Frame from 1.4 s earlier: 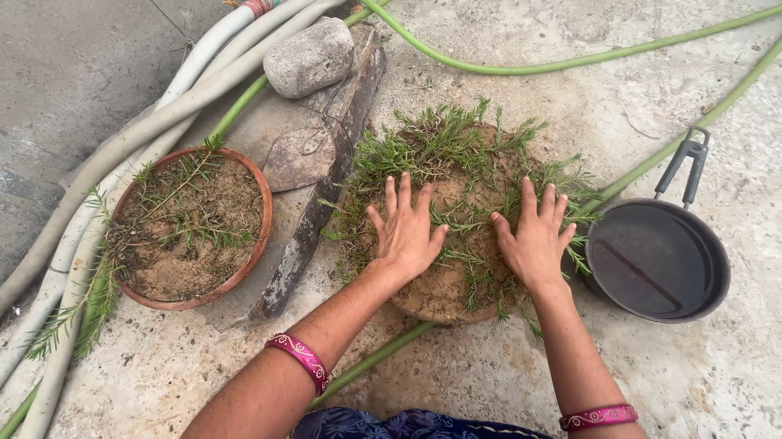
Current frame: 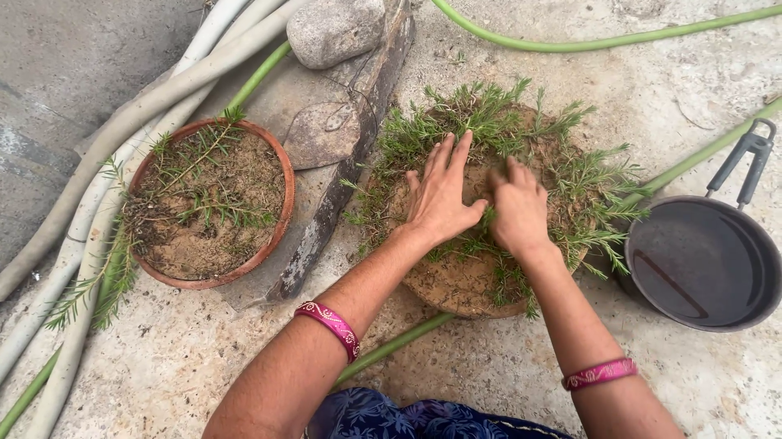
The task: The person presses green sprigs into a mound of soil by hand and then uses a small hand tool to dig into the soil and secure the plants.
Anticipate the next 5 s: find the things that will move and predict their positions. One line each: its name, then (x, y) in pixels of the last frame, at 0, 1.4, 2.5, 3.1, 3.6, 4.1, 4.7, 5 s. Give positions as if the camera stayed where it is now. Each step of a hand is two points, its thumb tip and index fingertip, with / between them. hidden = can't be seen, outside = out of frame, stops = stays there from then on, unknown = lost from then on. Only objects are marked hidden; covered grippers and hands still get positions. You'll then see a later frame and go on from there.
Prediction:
left hand: (482, 207)/(461, 131) (477, 200)/(448, 124) (489, 193)/(509, 140) (483, 194)/(506, 160) (491, 184)/(514, 134) (490, 178)/(511, 132) (490, 171)/(510, 132) (491, 171)/(510, 132)
right hand: (497, 202)/(497, 164) (564, 127)/(554, 114) (524, 157)/(527, 149) (528, 159)/(531, 158) (548, 111)/(595, 62) (516, 164)/(523, 155) (538, 128)/(540, 125) (540, 124)/(539, 120)

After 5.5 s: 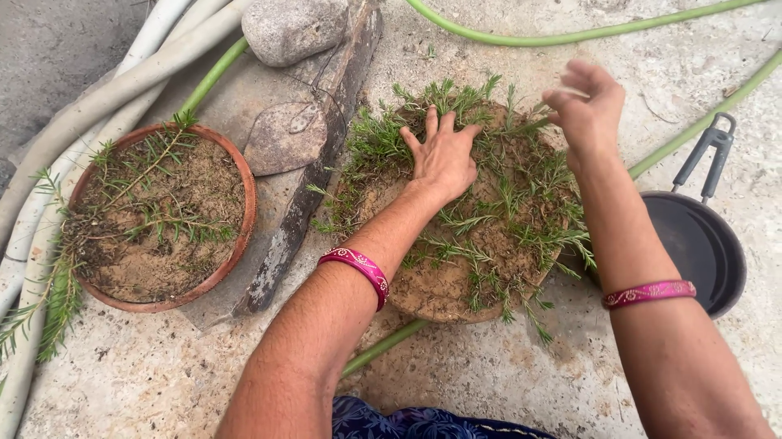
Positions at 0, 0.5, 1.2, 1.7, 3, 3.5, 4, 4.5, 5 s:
left hand: (460, 169)/(475, 133) (480, 171)/(489, 153) (476, 160)/(496, 128) (485, 159)/(502, 129) (477, 175)/(495, 154) (482, 184)/(495, 128) (511, 227)/(514, 177) (537, 237)/(534, 204) (540, 252)/(534, 207)
right hand: (551, 98)/(570, 65) (509, 167)/(519, 165) (534, 176)/(517, 135) (578, 161)/(578, 118) (528, 140)/(534, 135) (613, 106)/(658, 76) (563, 196)/(565, 164) (552, 224)/(555, 216) (558, 218)/(561, 217)

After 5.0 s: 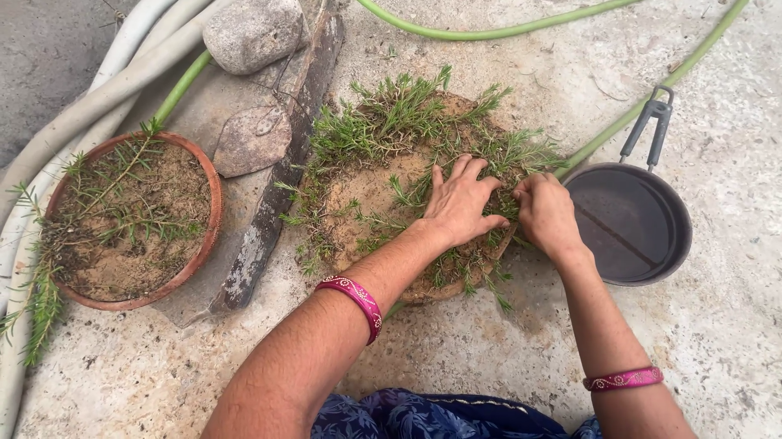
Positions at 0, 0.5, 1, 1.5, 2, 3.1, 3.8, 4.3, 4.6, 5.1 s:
left hand: (503, 226)/(495, 185) (494, 216)/(495, 183) (486, 213)/(496, 190) (487, 214)/(500, 191) (481, 207)/(484, 200) (493, 175)/(500, 151) (462, 267)/(457, 250) (462, 255)/(459, 253) (489, 186)/(490, 188) (487, 189)/(503, 174)
right hand: (520, 194)/(523, 193) (575, 149)/(602, 110) (515, 200)/(516, 190) (520, 184)/(520, 186) (507, 214)/(502, 197) (501, 182)/(499, 175) (477, 267)/(480, 254) (479, 259)/(475, 250) (511, 188)/(509, 185) (512, 179)/(511, 173)

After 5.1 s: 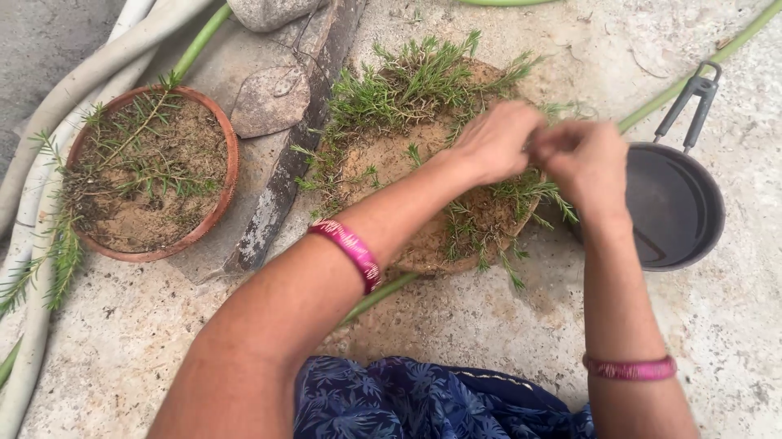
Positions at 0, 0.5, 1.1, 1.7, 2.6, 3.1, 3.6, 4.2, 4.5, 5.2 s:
left hand: (514, 158)/(532, 142) (485, 217)/(491, 213) (488, 211)/(493, 210) (489, 221)/(495, 219) (387, 134)/(392, 137) (333, 207)/(329, 199) (326, 202)/(333, 202) (329, 203)/(335, 201) (316, 169)/(322, 171) (312, 156)/(331, 147)
right hand: (542, 148)/(541, 142) (500, 236)/(504, 229) (511, 225)/(506, 221) (502, 233)/(509, 227) (406, 146)/(404, 145) (350, 223)/(351, 209) (356, 215)/(347, 207) (352, 207)/(351, 204) (336, 183)/(338, 183) (368, 164)/(344, 153)

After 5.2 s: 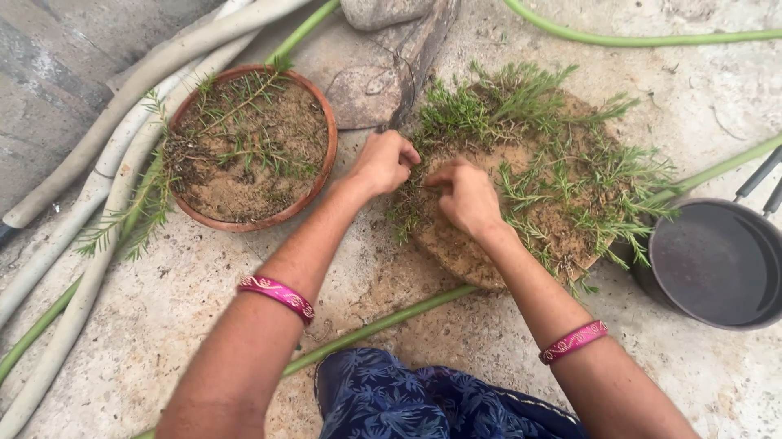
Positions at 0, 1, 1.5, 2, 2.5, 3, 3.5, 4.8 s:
clump of green sprigs: (452, 115) (452, 115) (452, 115) (452, 115) (452, 115) (452, 115) (451, 112) (443, 135)
left hand: (397, 171)/(416, 165) (412, 166)/(415, 163) (415, 159)/(424, 156) (436, 161)/(449, 153) (449, 157)/(447, 152) (445, 158)/(444, 151) (414, 161)/(416, 151) (436, 164)/(412, 117)
right hand: (455, 189)/(432, 174) (441, 176)/(437, 177) (436, 176)/(428, 173) (467, 160)/(464, 151) (465, 161)/(461, 151) (469, 163)/(459, 146) (445, 160)/(425, 129) (487, 151)/(443, 136)

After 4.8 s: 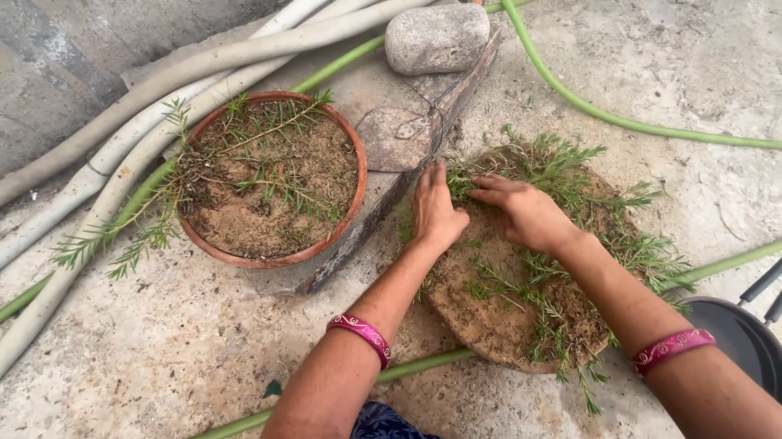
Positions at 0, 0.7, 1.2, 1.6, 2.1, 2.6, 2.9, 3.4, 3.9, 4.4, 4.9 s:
clump of green sprigs: (462, 183) (473, 172) (476, 187) (497, 186) (514, 190) (506, 186) (512, 188) (509, 189) (528, 200) (536, 182) (557, 178)
left hand: (453, 213)/(437, 163) (477, 235)/(467, 178) (469, 206)/(441, 158) (496, 222)/(494, 175) (491, 173)/(502, 159) (502, 109)/(506, 129) (504, 116)/(485, 133) (520, 124)/(522, 136) (522, 183)/(521, 169) (532, 190)/(519, 167) (541, 182)/(534, 143)
right hand: (512, 214)/(469, 190) (492, 187)/(468, 142) (509, 205)/(478, 187) (496, 218)/(489, 200) (544, 173)/(544, 119) (537, 189)/(519, 173) (551, 203)/(524, 187) (539, 212)/(516, 201) (564, 173)/(547, 122) (550, 196)/(555, 168) (576, 193)/(590, 162)

